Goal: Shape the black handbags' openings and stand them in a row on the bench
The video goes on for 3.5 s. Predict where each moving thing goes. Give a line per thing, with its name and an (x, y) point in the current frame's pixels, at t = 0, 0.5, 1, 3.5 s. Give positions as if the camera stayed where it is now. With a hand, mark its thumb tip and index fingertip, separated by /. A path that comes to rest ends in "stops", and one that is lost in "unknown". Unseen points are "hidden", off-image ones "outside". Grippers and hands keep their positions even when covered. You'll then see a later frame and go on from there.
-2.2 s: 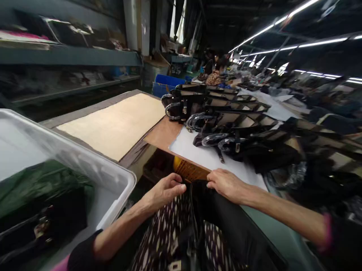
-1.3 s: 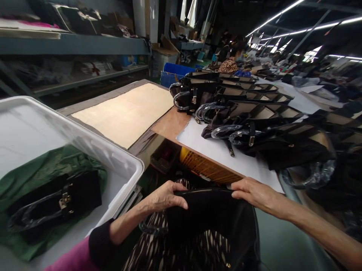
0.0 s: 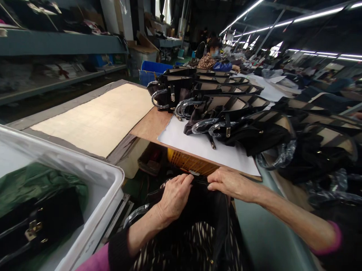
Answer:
black handbag with plastic-wrapped handles: (195, 215) (190, 210) (186, 214) outside
black handbag with plastic-wrapped handles: (256, 134) (256, 134) (256, 134) (264, 127)
left hand: (189, 185)/(193, 180) (188, 182)/(191, 184) (187, 184)/(189, 187) (225, 143)/(229, 143)
right hand: (210, 187)/(222, 192) (206, 186)/(215, 191) (194, 183)/(195, 186) (240, 125)/(241, 129)

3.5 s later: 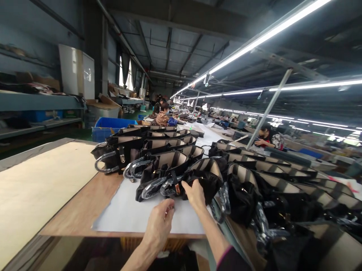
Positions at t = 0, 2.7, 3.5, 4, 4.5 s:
black handbag with plastic-wrapped handles: (198, 182) outside outside outside outside
right hand: (183, 181)/(186, 184) outside unknown

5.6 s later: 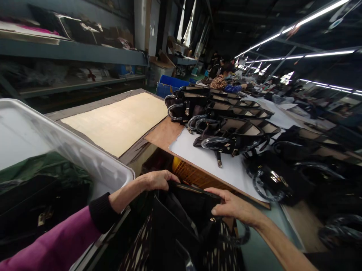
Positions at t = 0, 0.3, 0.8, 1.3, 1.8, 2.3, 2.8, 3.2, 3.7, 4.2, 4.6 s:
black handbag with plastic-wrapped handles: (184, 226) (178, 230) (178, 231) (179, 232) (178, 232) (178, 233) (177, 234) (178, 236) (176, 231) (178, 226) (178, 224)
left hand: (166, 192)/(180, 189) (171, 199)/(178, 192) (169, 200)/(179, 192) (172, 199)/(180, 192) (170, 198)/(179, 192) (171, 198)/(179, 191) (170, 196)/(178, 192) (171, 195)/(178, 192) (169, 198)/(177, 195) (171, 198)/(179, 194) (172, 197)/(178, 193)
right hand: (216, 212)/(202, 193) (209, 211)/(200, 202) (209, 208)/(204, 205) (206, 207)/(205, 206) (208, 203)/(204, 197) (205, 202)/(203, 203) (202, 204)/(200, 212) (207, 211)/(198, 208) (204, 200)/(201, 205) (205, 198)/(202, 190) (204, 197)/(201, 196)

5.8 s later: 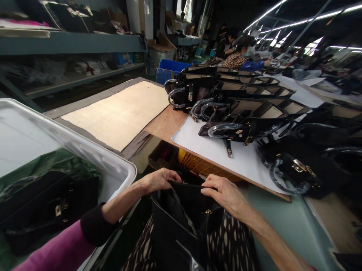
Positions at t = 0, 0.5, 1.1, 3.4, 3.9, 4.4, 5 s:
black handbag with plastic-wrapped handles: (182, 224) (179, 227) (187, 230) (197, 234) (194, 233) (193, 231) (187, 228)
left hand: (174, 194)/(182, 186) (174, 193)/(181, 184) (182, 188)/(183, 192) (178, 193)/(182, 188) (194, 198)/(195, 195) (202, 197)/(202, 197) (200, 198)/(198, 200)
right hand: (203, 189)/(206, 198) (179, 186)/(183, 193) (194, 189)/(196, 196) (233, 213)/(235, 220) (232, 212)/(235, 215) (229, 209)/(237, 214) (206, 198)/(210, 206)

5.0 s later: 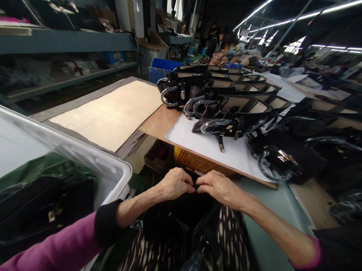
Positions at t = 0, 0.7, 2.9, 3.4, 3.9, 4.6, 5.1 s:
black handbag with plastic-wrapped handles: (182, 220) (181, 221) (173, 218) (188, 228) (188, 228) (188, 228) (195, 225)
left hand: (193, 191)/(192, 193) (169, 191)/(169, 195) (159, 214)/(163, 198) (173, 219)/(178, 208) (160, 189)/(155, 163) (154, 196)/(170, 193) (168, 188)/(179, 184)

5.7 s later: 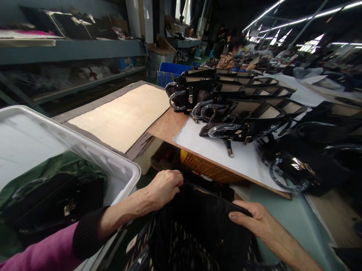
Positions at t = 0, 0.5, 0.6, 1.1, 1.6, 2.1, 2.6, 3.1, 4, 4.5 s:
black handbag with plastic-wrapped handles: (201, 226) (201, 225) (203, 225) (201, 225) (199, 226) (200, 224) (190, 220) (190, 220) (203, 216) (202, 220)
left hand: (175, 189)/(178, 192) (182, 187)/(183, 187) (183, 186)/(183, 187) (186, 185)/(186, 189) (187, 187)/(188, 190) (183, 192)/(186, 183) (174, 187)/(178, 187) (177, 187)/(180, 189) (183, 200)/(186, 194) (186, 200)/(187, 200)
right hand: (230, 214)/(229, 222) (229, 213)/(234, 222) (230, 212)/(236, 222) (226, 202)/(221, 203) (206, 192)/(208, 197) (196, 189)/(195, 192) (193, 186)/(195, 191) (188, 186)/(188, 190) (209, 184)/(214, 190) (198, 190)/(200, 190)

